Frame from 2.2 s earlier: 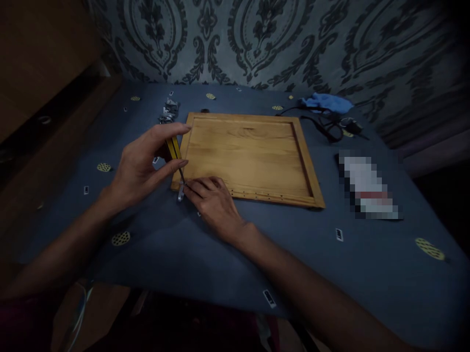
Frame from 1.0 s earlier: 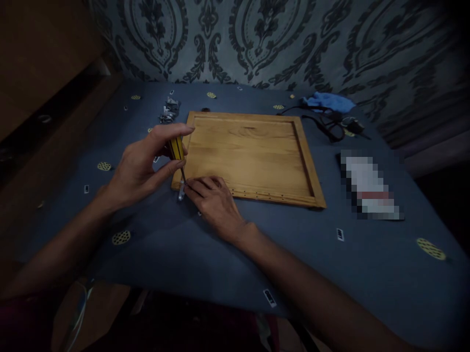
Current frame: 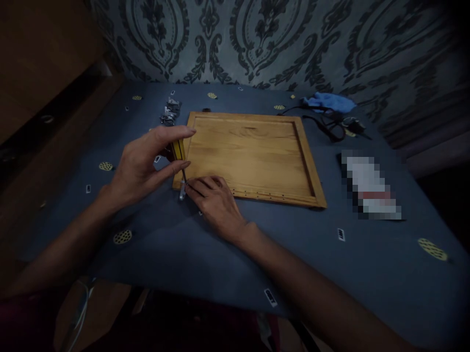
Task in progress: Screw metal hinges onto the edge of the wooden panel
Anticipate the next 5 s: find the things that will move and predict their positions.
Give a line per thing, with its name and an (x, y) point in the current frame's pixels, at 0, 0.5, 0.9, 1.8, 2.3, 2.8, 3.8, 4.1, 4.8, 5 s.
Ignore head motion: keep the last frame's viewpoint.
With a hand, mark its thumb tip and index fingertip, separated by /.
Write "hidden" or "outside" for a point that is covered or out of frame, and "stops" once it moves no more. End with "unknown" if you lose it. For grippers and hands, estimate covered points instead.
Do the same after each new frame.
left hand: (189, 162)/(194, 133) (184, 165)/(195, 132) (182, 163)/(192, 129) (187, 161)/(196, 134) (189, 162)/(194, 134) (179, 160)/(185, 124) (185, 161)/(195, 135) (188, 164)/(200, 139) (189, 165)/(197, 133) (189, 163)/(195, 133)

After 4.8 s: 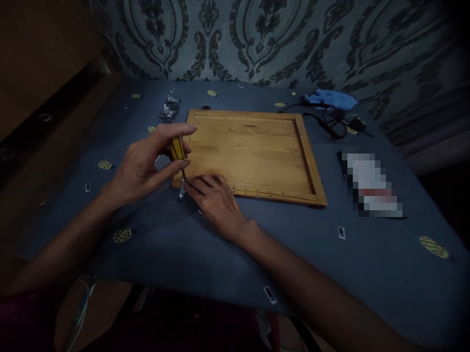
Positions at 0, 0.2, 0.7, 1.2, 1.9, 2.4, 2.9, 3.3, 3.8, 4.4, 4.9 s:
yellow and black screwdriver: (180, 156) (178, 155) (178, 156) (177, 156) (178, 157) (183, 163) (164, 139) (168, 140) (171, 136) (169, 139) (172, 141)
left hand: (189, 163)/(196, 131) (188, 161)/(194, 130) (185, 163)/(195, 130) (189, 164)/(194, 134) (187, 161)/(198, 133) (187, 171)/(208, 148) (177, 142)/(160, 93) (177, 145)/(165, 109) (187, 142)/(169, 108) (181, 140)/(166, 111) (179, 132)/(163, 117)

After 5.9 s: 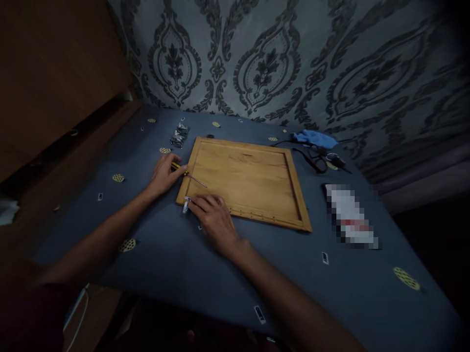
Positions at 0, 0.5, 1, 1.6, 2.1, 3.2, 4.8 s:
yellow and black screwdriver: (185, 172) (185, 173) (185, 173) (182, 171) (201, 156) (203, 177) (187, 179)
left hand: (187, 166)/(181, 163) (186, 219)/(186, 194) (191, 216)/(191, 198) stops
right hand: (196, 210)/(183, 203) (197, 211)/(184, 204) (197, 211)/(183, 203) (180, 170)/(178, 167) (193, 155)/(191, 150) (200, 170)/(203, 174) (175, 185)/(184, 187)

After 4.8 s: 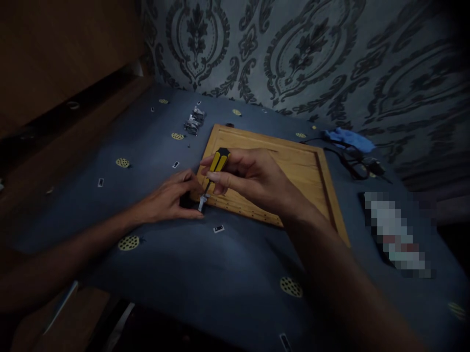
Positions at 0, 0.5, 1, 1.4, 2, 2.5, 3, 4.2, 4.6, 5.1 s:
yellow and black screwdriver: (214, 171) (214, 169) (217, 170) (219, 170) (210, 165) (220, 169) (218, 168) (221, 163) stops
left hand: (206, 217)/(203, 195) (207, 218)/(203, 196) (226, 158)/(215, 147) (244, 162)/(231, 159) (233, 150)/(214, 145) (242, 166)/(232, 151) (234, 161)/(233, 148) (229, 165)/(235, 140) (228, 170)/(236, 140) (225, 168)/(241, 143)
right hand: (202, 178)/(208, 181) (192, 173)/(208, 176) (193, 172)/(214, 177) (208, 183)/(210, 178) (216, 213)/(199, 203) (218, 211)/(202, 200) (217, 212)/(201, 204) (211, 213)/(201, 207) stops

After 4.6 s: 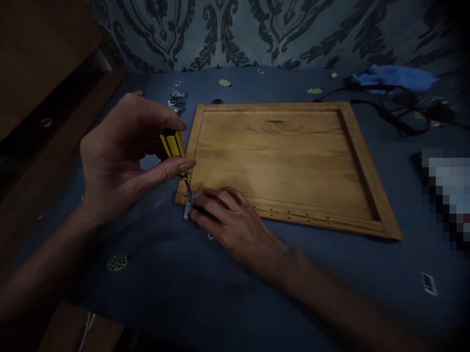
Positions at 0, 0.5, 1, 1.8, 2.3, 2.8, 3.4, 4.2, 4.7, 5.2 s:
left hand: (196, 169)/(190, 126) (192, 167)/(197, 130) (191, 166)/(199, 118) (193, 174)/(203, 131) (191, 172)/(208, 130) (195, 177)/(211, 129) (191, 173)/(194, 128) (180, 170)/(190, 117) (189, 170)/(200, 125) (188, 172)/(202, 130)

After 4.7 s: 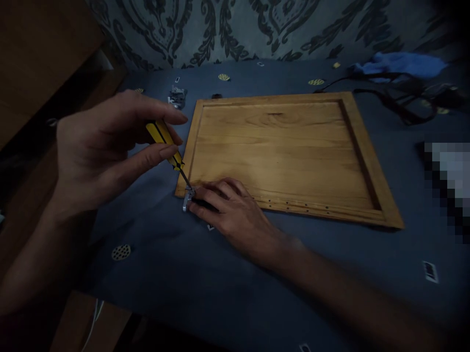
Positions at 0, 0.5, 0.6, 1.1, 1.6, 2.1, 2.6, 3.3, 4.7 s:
left hand: (186, 158)/(193, 112) (185, 162)/(196, 118) (185, 162)/(197, 119) (186, 154)/(190, 115) (188, 162)/(182, 116) (177, 163)/(161, 109) (185, 166)/(180, 122) (186, 159)/(186, 128) (194, 139)/(195, 144)

